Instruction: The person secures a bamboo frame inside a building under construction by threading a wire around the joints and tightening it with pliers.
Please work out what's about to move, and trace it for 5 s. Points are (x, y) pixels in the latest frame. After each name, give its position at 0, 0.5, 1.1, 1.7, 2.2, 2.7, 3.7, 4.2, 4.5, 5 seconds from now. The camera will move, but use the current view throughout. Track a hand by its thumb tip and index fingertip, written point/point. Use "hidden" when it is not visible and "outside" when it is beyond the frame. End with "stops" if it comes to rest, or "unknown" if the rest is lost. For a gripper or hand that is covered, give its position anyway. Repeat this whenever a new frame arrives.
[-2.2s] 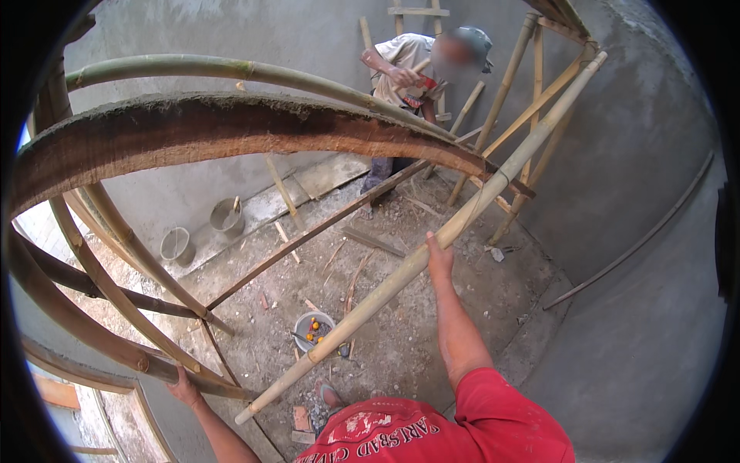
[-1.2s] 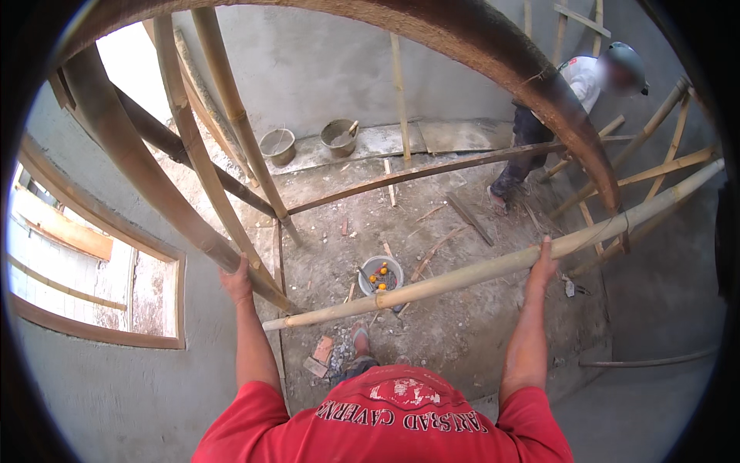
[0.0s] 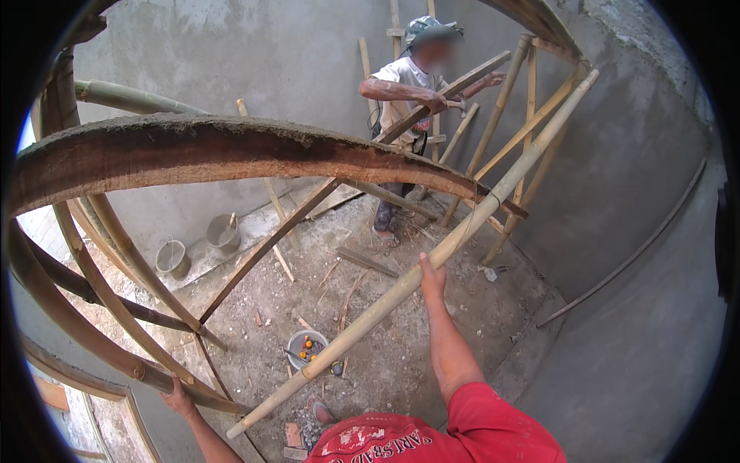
left hand: (173, 375)/(162, 374) (173, 375)/(163, 376) (176, 372)/(166, 374) (173, 370)/(160, 368) (319, 459)/(315, 452) outside outside outside outside outside
right hand: (422, 255)/(423, 257) (421, 255)/(424, 256) (455, 305)/(446, 308) (419, 409)/(420, 407) outside/(342, 456) outside outside outside outside (355, 446)/(366, 444)

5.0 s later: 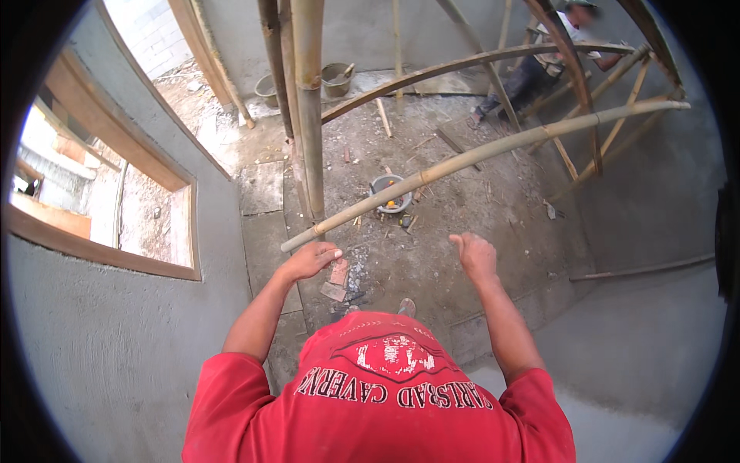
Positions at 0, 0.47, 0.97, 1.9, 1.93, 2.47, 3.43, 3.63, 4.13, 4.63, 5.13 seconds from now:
thin metal tie wire: (395, 241) (381, 293) (371, 287) (378, 277) (382, 281) (375, 313) (336, 215) (332, 203) (320, 217) (317, 230) (319, 232)
left hand: (341, 252)/(338, 262) (325, 287)/(326, 285) (345, 280)/(346, 278) (348, 287)/(348, 282) (347, 288)/(348, 283) (334, 311)/(327, 312) (296, 212)/(296, 195) (293, 202)/(295, 186) (304, 206)/(301, 197) (317, 237)/(319, 242) (328, 242)/(331, 241)
right hand: (454, 244)/(460, 250) (435, 303)/(431, 303) (393, 299)/(396, 283) (414, 269)/(411, 266) (413, 276)/(410, 275) (415, 315)/(411, 314) (362, 222)/(360, 216) (346, 208)/(342, 203) (338, 218)/(332, 213) (331, 249)/(329, 243) (336, 249)/(336, 245)

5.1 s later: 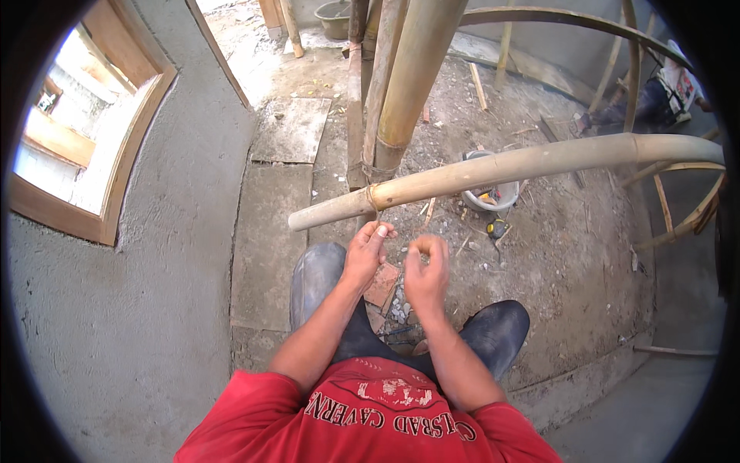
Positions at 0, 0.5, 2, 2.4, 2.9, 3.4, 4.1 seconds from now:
thin metal tie wire: (372, 204) (372, 203) (351, 207) (351, 200) (358, 204) (363, 204) (384, 196)
blue-handled pliers: hidden hidden hidden hidden hidden (495, 289) (408, 253)
left hand: (384, 229)/(391, 229) (369, 232)/(375, 236) (361, 212)/(357, 221) (371, 211)/(355, 214) (362, 209)/(386, 213) (374, 210)/(381, 221) (399, 258)/(409, 250)
right hand: (402, 248)/(403, 240) (384, 219)/(385, 221) (485, 201)/(490, 190) (423, 329)/(427, 322) (435, 329)/(438, 326) (488, 306)/(488, 298) (403, 278)/(408, 253)

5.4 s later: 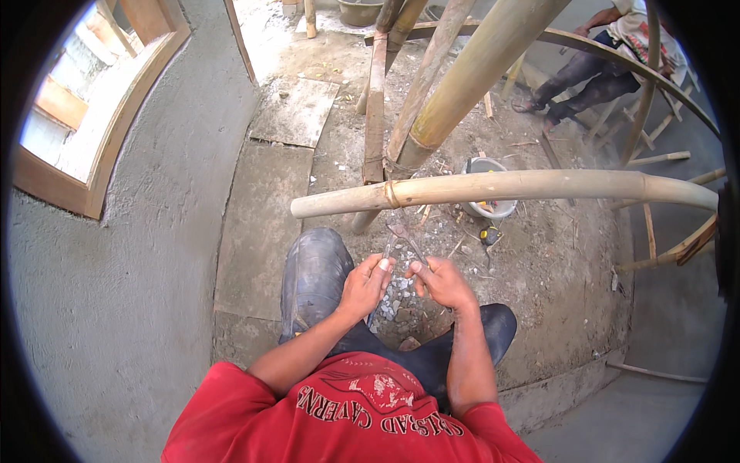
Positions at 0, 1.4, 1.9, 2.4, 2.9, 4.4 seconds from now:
blue-handled pliers: (412, 248) (414, 252) (410, 263) (410, 257) (404, 263) (416, 260)
left hand: (388, 257)/(392, 262) (418, 229)/(431, 247) (414, 226)/(426, 242) (429, 226)/(422, 242) (416, 232)/(424, 243) (419, 216)/(425, 234)
right hand: (415, 261)/(416, 277) (415, 271)/(434, 256) (404, 281)/(406, 274) (389, 292)/(393, 292) (415, 271)/(403, 270) (409, 285)/(411, 293)

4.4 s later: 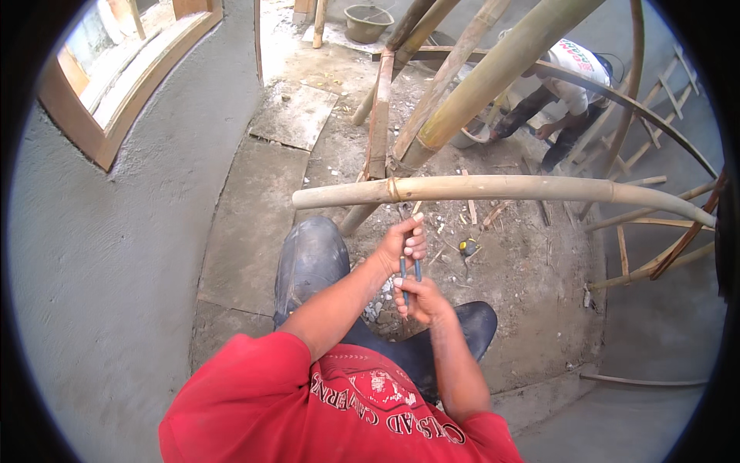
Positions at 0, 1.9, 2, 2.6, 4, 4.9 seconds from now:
blue-handled pliers: (409, 252) (402, 254) (400, 256) (379, 296) (430, 231) (404, 247)
left hand: (414, 213)/(419, 229) (389, 199)/(409, 208) (392, 196)/(415, 205) (404, 210)/(407, 217) (403, 219)/(415, 215) (399, 222)/(403, 219)
right hand: (401, 275)/(402, 284) (404, 275)/(396, 268) (403, 275)/(394, 267) (377, 324)/(368, 304) (440, 274)/(434, 248) (405, 276)/(414, 253)

